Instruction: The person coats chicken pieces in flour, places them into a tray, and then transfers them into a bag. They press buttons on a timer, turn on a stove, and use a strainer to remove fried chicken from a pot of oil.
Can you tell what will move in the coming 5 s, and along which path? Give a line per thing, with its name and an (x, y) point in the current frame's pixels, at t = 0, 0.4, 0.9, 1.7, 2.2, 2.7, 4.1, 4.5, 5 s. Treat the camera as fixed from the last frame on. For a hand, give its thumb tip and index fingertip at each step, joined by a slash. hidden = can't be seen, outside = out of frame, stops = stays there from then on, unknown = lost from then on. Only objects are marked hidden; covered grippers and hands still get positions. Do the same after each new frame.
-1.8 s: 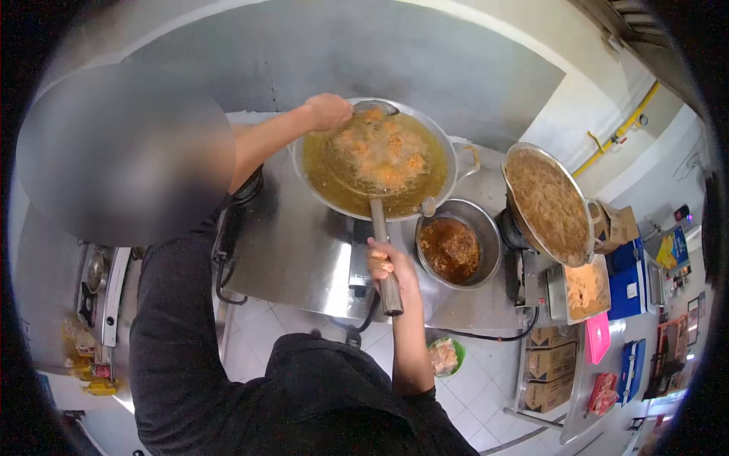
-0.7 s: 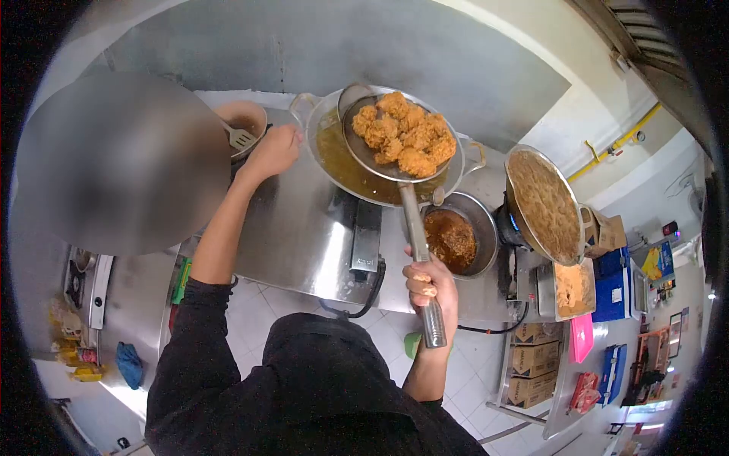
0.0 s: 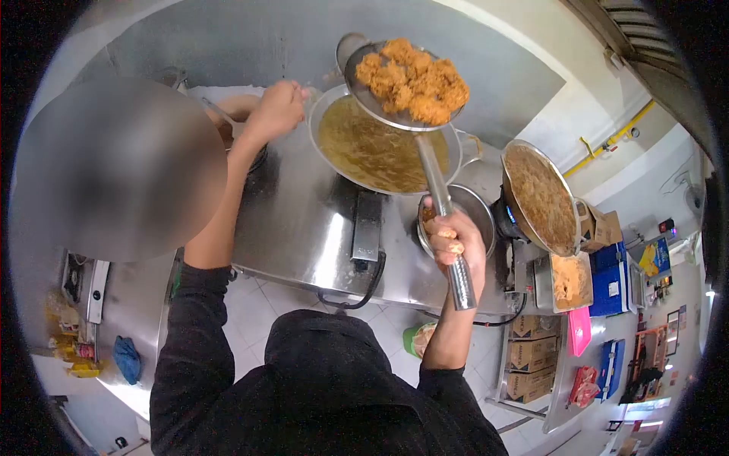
large steel strainer with long handle: (417, 121) (403, 140) (420, 103) (406, 138) (410, 144) (507, 221) (456, 255) stops
small fine-mesh skimmer: (349, 55) (337, 74) (338, 75) (340, 75) (334, 80) (352, 96) (476, 216) (472, 204) (469, 207)
batch of fried chicken pieces: (412, 82) (397, 103) (418, 64) (404, 102) (408, 104) (516, 180) (466, 225) (464, 227) (468, 233)
left hand: (300, 90)/(301, 101) (291, 120)/(295, 128) (302, 78)/(307, 86) (305, 130)/(308, 135) (286, 133)/(291, 137) (302, 139)/(308, 143) (451, 276)/(453, 263) (443, 269)/(447, 254) (437, 292)/(429, 272)
right hand: (442, 218)/(431, 201) (433, 235)/(421, 220) (461, 205)/(446, 186) (441, 229)/(428, 212) (446, 241)/(433, 223) (511, 336)/(509, 311) (471, 330)/(467, 319) (474, 325)/(465, 318) (468, 390)/(453, 386)

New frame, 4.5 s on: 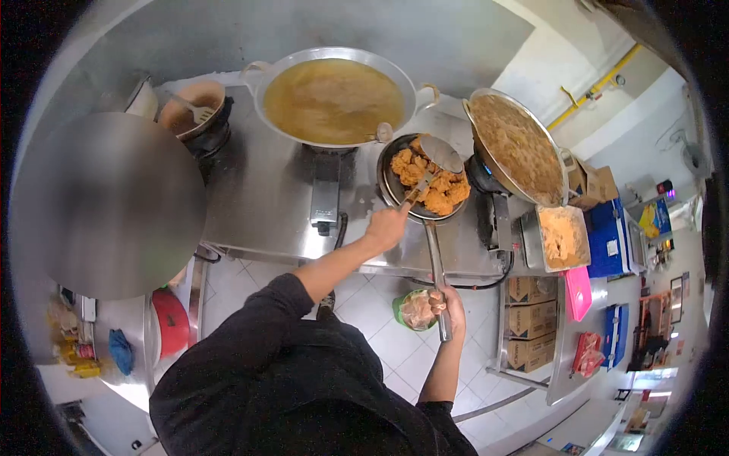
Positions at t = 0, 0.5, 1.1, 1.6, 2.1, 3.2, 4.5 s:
left hand: (400, 221)/(404, 205) (400, 249)/(389, 228) (339, 331)/(323, 319) (484, 325)/(477, 326) (558, 288)/(552, 292) (587, 268)/(582, 270) (564, 307)/(559, 299)
right hand: (442, 284)/(432, 276) (447, 360)/(430, 355) (415, 436)/(410, 434) (496, 375)/(494, 375) (530, 348)/(528, 350) (576, 284)/(577, 287) (576, 347)/(572, 348)

